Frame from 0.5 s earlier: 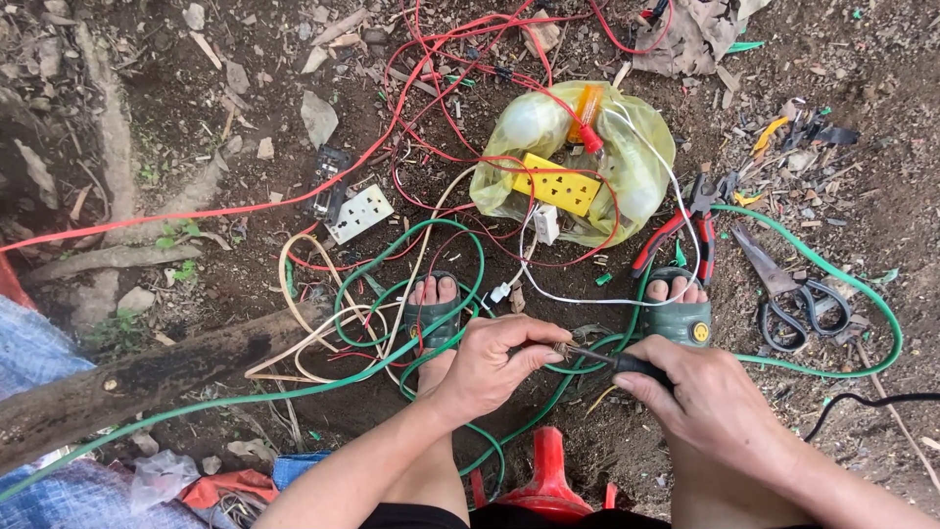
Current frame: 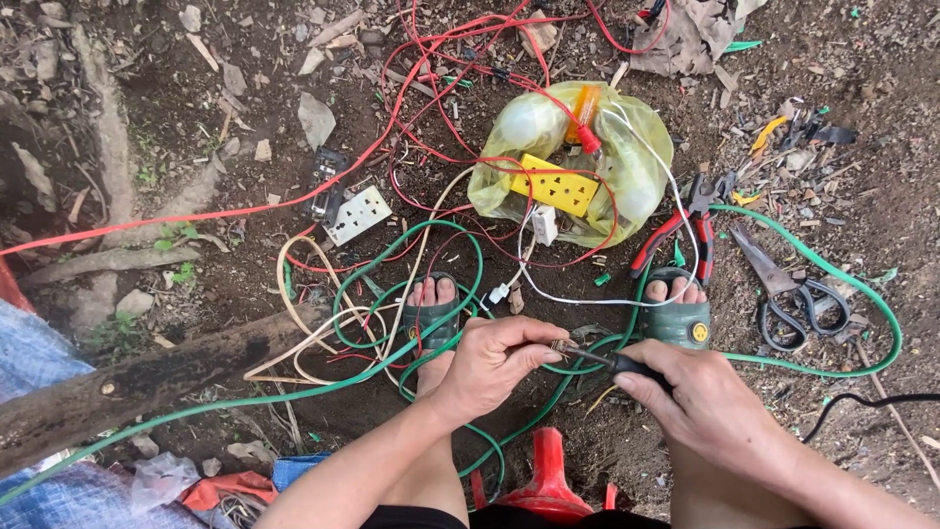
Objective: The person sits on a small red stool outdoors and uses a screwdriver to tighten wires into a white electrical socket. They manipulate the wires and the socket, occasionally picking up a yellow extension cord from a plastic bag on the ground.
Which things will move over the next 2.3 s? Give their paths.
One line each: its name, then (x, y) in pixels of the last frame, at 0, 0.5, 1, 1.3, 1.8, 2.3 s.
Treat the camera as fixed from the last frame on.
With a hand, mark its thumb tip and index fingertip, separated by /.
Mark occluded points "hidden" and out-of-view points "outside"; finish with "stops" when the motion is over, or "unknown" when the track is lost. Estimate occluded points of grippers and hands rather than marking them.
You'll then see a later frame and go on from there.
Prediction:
black-handled screwdriver: (623, 364) (621, 358) (626, 362) (626, 360) (631, 357) (647, 367)
small metal socket terminal piece: (560, 347) (560, 342) (569, 349) (571, 351) (572, 352) (572, 364)
left hand: (551, 354)/(563, 336) (554, 350)/(562, 332) (557, 356)/(565, 338) (562, 360)/(569, 342) (561, 358)/(570, 340) (561, 367)/(575, 360)
right hand: (623, 382)/(626, 373) (621, 379)/(631, 345) (619, 388)/(620, 350) (622, 381)/(632, 357) (629, 379)/(645, 349) (617, 382)/(611, 351)

